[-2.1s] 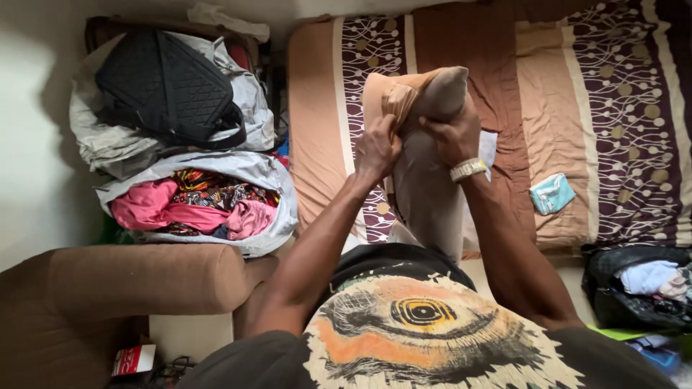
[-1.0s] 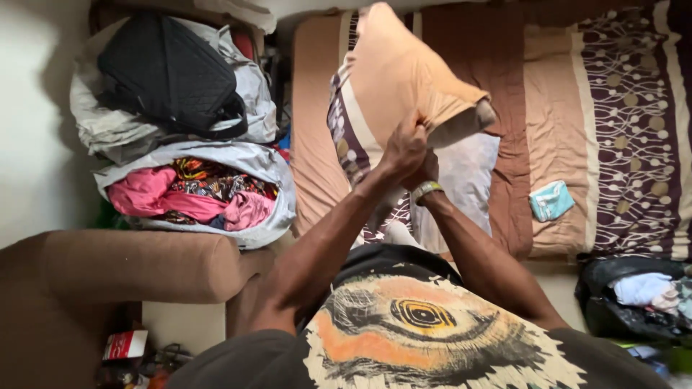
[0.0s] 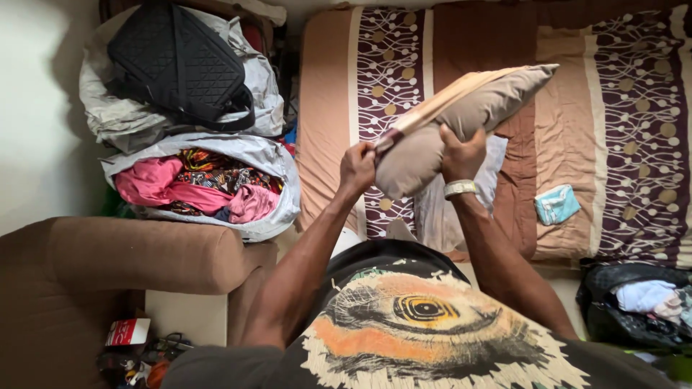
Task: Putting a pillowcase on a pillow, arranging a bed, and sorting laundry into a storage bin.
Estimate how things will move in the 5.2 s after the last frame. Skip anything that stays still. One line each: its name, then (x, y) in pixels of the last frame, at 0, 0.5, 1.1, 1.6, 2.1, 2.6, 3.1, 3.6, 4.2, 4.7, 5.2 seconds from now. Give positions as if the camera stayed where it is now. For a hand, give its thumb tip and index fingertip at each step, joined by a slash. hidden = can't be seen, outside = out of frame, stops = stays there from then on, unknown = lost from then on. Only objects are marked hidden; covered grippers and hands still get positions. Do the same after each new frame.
taupe pillow: (454, 130) (408, 157) (432, 174) (425, 162) (436, 135) (404, 169) (380, 194) (417, 181) (424, 174) (393, 191) (411, 177)
tan and purple patterned pillowcase: (438, 103) (321, 172) (353, 128) (426, 162) (398, 132) (381, 108) (407, 89) (454, 128) (369, 180) (368, 173) (383, 105)
left hand: (372, 153)/(376, 155) (383, 127)/(395, 122) (415, 136)/(424, 136) (417, 127)/(415, 120) (398, 138)/(410, 137) (435, 145)/(440, 148) (425, 112)/(431, 113) (371, 182)/(375, 174) (401, 144)/(410, 146) (392, 150)/(400, 153) (429, 150)/(431, 158)
right hand: (442, 127)/(457, 122) (411, 175)/(422, 145) (393, 166)/(397, 146) (418, 149)/(422, 141) (429, 158)/(455, 130) (422, 166)/(429, 156) (422, 131)/(416, 134) (459, 143)/(467, 140) (444, 193)/(451, 169) (389, 193)/(398, 185) (407, 158)/(402, 148)

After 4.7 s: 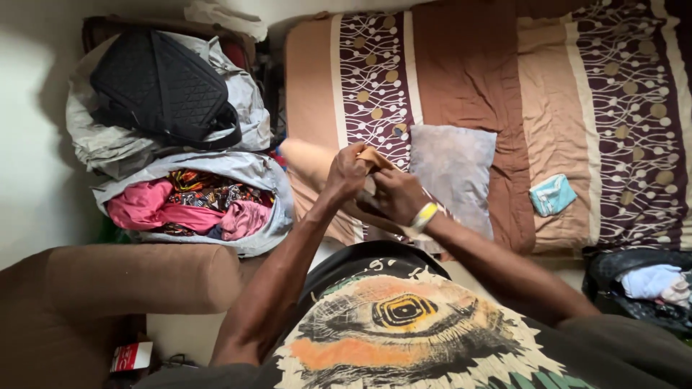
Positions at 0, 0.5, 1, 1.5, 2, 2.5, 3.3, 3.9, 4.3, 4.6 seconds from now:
taupe pillow: (373, 194) (392, 179) (407, 166) (416, 140) (432, 152) (425, 150) (413, 147) hidden hidden hidden
tan and purple patterned pillowcase: (346, 178) (353, 111) (390, 161) (406, 151) (384, 163) (372, 133) (392, 137) (351, 176) (330, 198) (331, 190)
left hand: (367, 154)/(376, 157) (401, 151)/(406, 159) (375, 110)/(384, 110) (393, 180)/(388, 181) (394, 157)/(402, 163) (416, 176)/(414, 194) (353, 177)/(342, 168) (360, 166)/(373, 166) (344, 154)/(359, 155) (377, 178)/(388, 186)
right hand: (369, 196)/(377, 187) (386, 160)/(381, 151) (407, 177)/(413, 156) (411, 182)/(432, 158) (395, 191)/(412, 187) (382, 161)/(391, 148) (407, 142)/(409, 147) (401, 166)/(402, 165) (391, 197)/(384, 190) (385, 201)/(389, 199)

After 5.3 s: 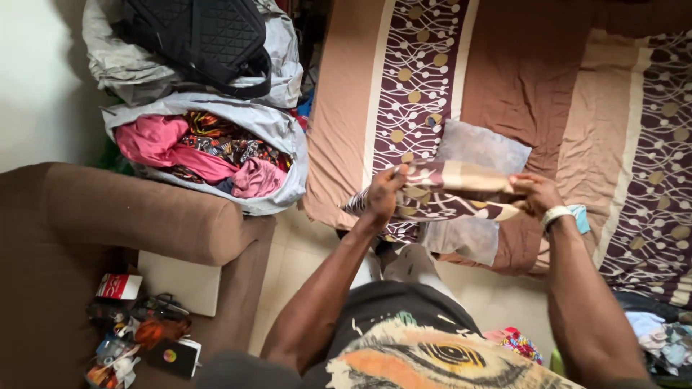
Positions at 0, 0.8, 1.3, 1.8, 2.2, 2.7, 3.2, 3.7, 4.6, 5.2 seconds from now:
tan and purple patterned pillowcase: (454, 192) (369, 191) (353, 148) (349, 150) (351, 151) (358, 162) (350, 156) stops
light blue lemon-print pillowcase: (578, 218) (578, 218) (578, 218) (578, 218) (578, 218) (578, 218) (578, 218) (578, 218) (578, 218) (531, 221)
left hand: (402, 164)/(414, 173) (308, 178)/(314, 191) (304, 115)/(308, 125) (325, 189)/(311, 186) (330, 192)/(318, 187) (327, 208)/(315, 210) (338, 196)/(323, 185) (389, 191)/(387, 186) (494, 224)/(494, 221) (513, 221)/(508, 217)
right hand: (514, 174)/(515, 178) (429, 198)/(422, 182) (393, 133)/(394, 133) (381, 188)/(394, 183) (377, 201)/(388, 190) (373, 215)/(384, 203) (373, 213)/(386, 204) (413, 213)/(415, 216) (522, 235)/(527, 223) (538, 223)/(540, 221)

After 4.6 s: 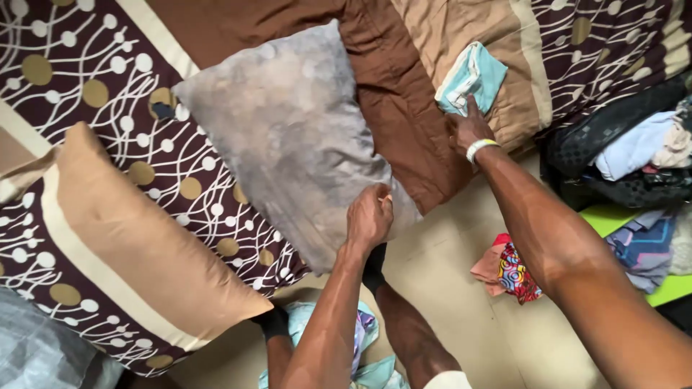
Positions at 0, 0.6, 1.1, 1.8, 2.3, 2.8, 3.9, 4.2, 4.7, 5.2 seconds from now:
light blue lemon-print pillowcase: (471, 80) (451, 108) (347, 184) (279, 250) (235, 259) (242, 187) (411, 158) (400, 140) (410, 165) (365, 161)
left hand: (388, 197)/(385, 188) (414, 175)/(401, 166) (329, 206)/(349, 198) (217, 271)/(212, 254) (109, 325)/(128, 302) (93, 329)/(102, 311) (484, 256)/(465, 263) (437, 197)/(427, 217) (375, 255)/(327, 212) (268, 171)/(274, 169)
right hand: (449, 137)/(445, 111) (459, 130)/(459, 123) (364, 217)/(367, 196) (275, 249)/(268, 234) (250, 219)/(260, 220) (385, 75)/(385, 68) (571, 145)/(547, 130) (465, 232)/(465, 208) (495, 193)/(483, 177) (512, 182)/(495, 165)

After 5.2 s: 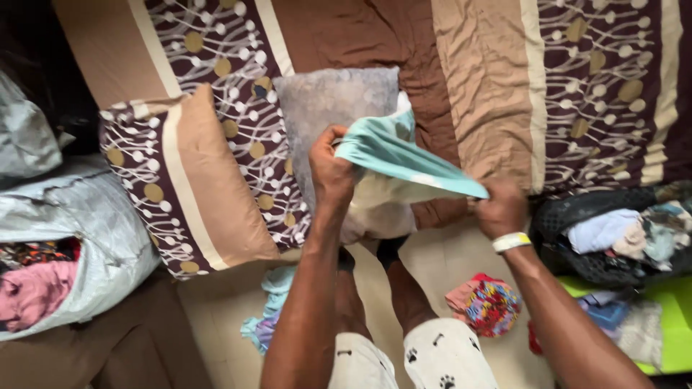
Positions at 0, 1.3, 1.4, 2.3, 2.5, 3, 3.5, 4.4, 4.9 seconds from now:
mottled gray pillow: (344, 146) (344, 146) (344, 146) (332, 148) (330, 143) (329, 142) (316, 126) (292, 117) (292, 117)
light blue lemon-print pillowcase: (398, 160) (326, 38) (325, 49) (325, 55) (326, 53) (335, 56) (321, 54) (322, 71) (315, 80)
left hand: (357, 136)/(359, 137) (262, 72)/(261, 54) (253, 71)/(256, 64) (253, 98)/(252, 88) (253, 87)/(252, 90) (260, 82)/(258, 92) (262, 92)/(263, 75) (273, 121)/(272, 120) (263, 143)/(264, 136)
right hand: (482, 193)/(474, 181) (403, 37)/(410, 37) (407, 51)/(410, 49) (409, 78)/(405, 67) (412, 69)/(407, 68) (429, 68)/(433, 66) (404, 85)/(400, 74) (400, 104)/(399, 99) (391, 126)/(391, 121)

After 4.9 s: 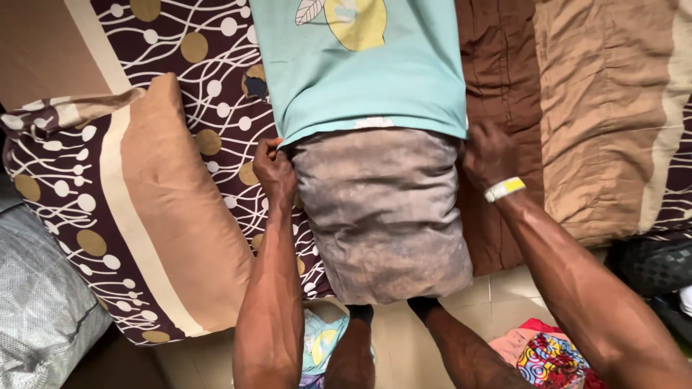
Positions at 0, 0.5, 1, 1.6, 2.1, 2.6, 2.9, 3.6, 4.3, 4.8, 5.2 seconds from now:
mottled gray pillow: (381, 200) (381, 200) (397, 234) (475, 363) hidden outside outside outside outside outside hidden
light blue lemon-print pillowcase: (362, 65) (360, 83) (361, 77) (381, 80) (461, 155) (438, 163) (467, 220) (483, 255) (467, 285) (466, 297) (481, 335)
left hand: (280, 152)/(283, 143) (278, 184)/(280, 173) (318, 182)/(309, 174) (363, 207)/(348, 217) (368, 270)/(350, 282) (385, 308)/(381, 320) (419, 347)/(412, 363) outside outside/(372, 385) (359, 383)/(362, 382) outside
right hand: (470, 141)/(470, 135) (467, 165)/(466, 158) (438, 168)/(454, 140) (463, 172)/(462, 168) (541, 302)/(510, 297) (552, 315)/(525, 305) (546, 385)/(536, 360) (549, 343)/(538, 335) outside/(569, 381) outside outside

